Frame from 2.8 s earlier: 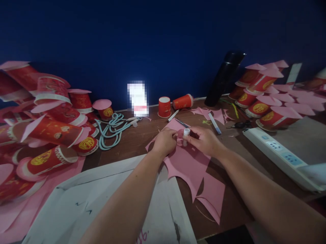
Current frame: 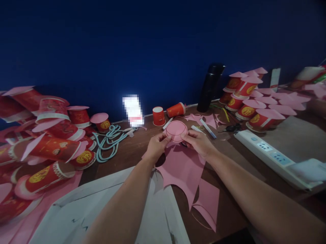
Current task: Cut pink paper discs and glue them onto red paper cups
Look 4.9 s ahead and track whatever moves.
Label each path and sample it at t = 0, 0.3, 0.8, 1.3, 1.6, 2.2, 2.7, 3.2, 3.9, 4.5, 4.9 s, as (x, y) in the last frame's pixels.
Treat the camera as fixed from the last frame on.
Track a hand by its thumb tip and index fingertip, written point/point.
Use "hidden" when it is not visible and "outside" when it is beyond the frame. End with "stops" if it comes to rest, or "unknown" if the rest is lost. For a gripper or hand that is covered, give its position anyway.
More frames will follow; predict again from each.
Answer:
pink paper disc: (177, 131) (176, 131) (176, 131) (176, 131) (175, 131) (177, 133) (179, 136) (179, 134) (179, 132) (178, 130) (202, 126)
left hand: (172, 135)/(171, 139) (172, 136)/(170, 141) (173, 137)/(171, 142) (174, 137)/(172, 142) (177, 138)/(173, 142) (177, 141)/(174, 144) (176, 141)/(175, 145) (177, 142)/(174, 147) (177, 140)/(173, 145) (178, 141)/(175, 139) (180, 149)/(180, 143)
right hand: (181, 134)/(183, 141) (181, 134)/(184, 142) (181, 134)/(184, 142) (180, 135)/(184, 142) (179, 135)/(183, 142) (175, 139)/(177, 141) (176, 137)/(176, 138) (176, 138)/(176, 140) (177, 137)/(176, 139) (181, 136)/(183, 141) (193, 127)/(192, 128)

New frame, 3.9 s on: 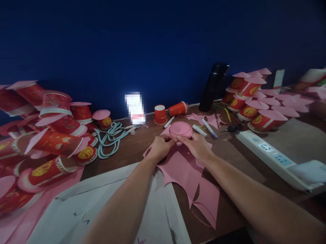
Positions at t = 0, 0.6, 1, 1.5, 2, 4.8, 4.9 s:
pink paper disc: (181, 131) (179, 128) (204, 125) stops
red paper cup: (178, 108) (178, 108) (178, 108) (177, 109) (178, 105) (178, 132) (186, 140)
white marker with blue band: (209, 128) (209, 128) hidden hidden hidden (219, 114) (216, 116)
left hand: (179, 139)/(174, 143) (179, 139)/(177, 138) (181, 147)/(181, 142) (181, 147)/(181, 143) (178, 145)/(183, 144) (175, 133)/(168, 125) (183, 140)/(176, 128)
right hand: (178, 136)/(177, 138) (182, 134)/(184, 139) (195, 126)/(194, 127) (189, 107)/(187, 104) (184, 110)/(184, 108) (207, 122)/(206, 120) (211, 122)/(209, 123)

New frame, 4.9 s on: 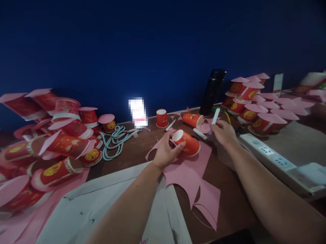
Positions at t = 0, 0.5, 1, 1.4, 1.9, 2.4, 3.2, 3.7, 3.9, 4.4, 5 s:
red paper cup: (186, 143) (149, 124) (156, 127) (157, 126) (157, 125) (161, 126) (178, 112) (165, 121) (168, 125) (168, 123) (162, 124)
white marker with blue band: (215, 119) (211, 127) (217, 132) stops
white pen: (171, 125) (171, 125) (171, 125) (174, 123) (178, 122) (195, 123) (198, 128) (188, 133) (183, 134) (179, 137) (182, 144)
left hand: (184, 143)/(177, 131) (142, 123)/(143, 125) (151, 127)/(147, 125) (151, 127)/(147, 124) (152, 126)/(146, 125) (156, 129)/(150, 125) (161, 128)/(164, 131) (160, 131)/(160, 132) stops
right hand: (210, 125)/(209, 126) (210, 129)/(217, 124) (185, 125)/(182, 124) (173, 125)/(170, 124) (183, 122)/(181, 117) (187, 123)/(187, 121) (186, 123)/(190, 121) (177, 134)/(182, 126) (175, 139)/(176, 128) (177, 140)/(172, 134) (176, 143)/(170, 135)

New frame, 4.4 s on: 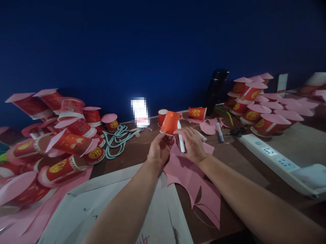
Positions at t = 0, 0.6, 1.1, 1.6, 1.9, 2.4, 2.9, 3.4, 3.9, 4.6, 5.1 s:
white pen: (181, 137) (183, 143) (182, 146) (183, 146) (184, 144) (185, 143) (186, 142) stops
left hand: (165, 131)/(166, 132) (164, 132)/(164, 132) (169, 132)/(168, 132) (171, 133)/(169, 133) (170, 134)/(168, 133) (172, 134)/(170, 133) (172, 135)/(171, 134) stops
right hand: (179, 140)/(174, 134) (178, 143)/(172, 134) (175, 144)/(170, 136) (176, 144)/(171, 137) (177, 140)/(176, 137) (178, 139)/(177, 137) (178, 138)/(179, 135) stops

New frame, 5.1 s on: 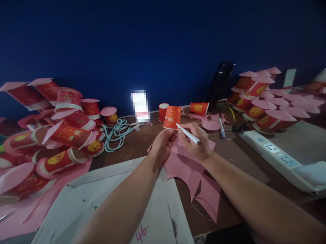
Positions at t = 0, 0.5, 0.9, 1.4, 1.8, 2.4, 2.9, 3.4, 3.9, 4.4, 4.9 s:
red paper cup: (172, 117) (172, 118) (172, 118) (172, 118) (172, 118) (172, 118) (171, 118) (173, 118) (173, 121) (176, 122) (177, 122)

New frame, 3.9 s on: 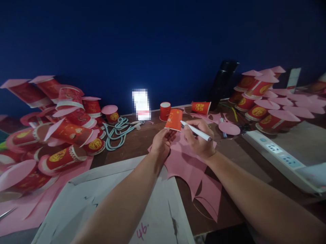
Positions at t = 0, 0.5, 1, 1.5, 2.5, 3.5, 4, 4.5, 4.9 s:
white pen: (196, 131) (193, 131) (192, 131) (192, 131) (193, 132) (193, 132) (193, 132) (189, 131) (184, 133)
left hand: (170, 128)/(169, 128) (173, 128)/(172, 130) (174, 128)/(173, 130) (172, 128)/(172, 129) (168, 127)/(169, 128) (165, 127)/(165, 127) (163, 127)/(162, 128) (160, 127)/(159, 128) (162, 127)/(163, 128)
right hand: (187, 127)/(187, 125) (184, 129)/(184, 127) (183, 129)/(183, 128) (183, 129)/(184, 128) (183, 129)/(183, 128) (183, 130)/(184, 129) (183, 130)/(184, 129) (181, 132)/(178, 124) (180, 132)/(175, 129)

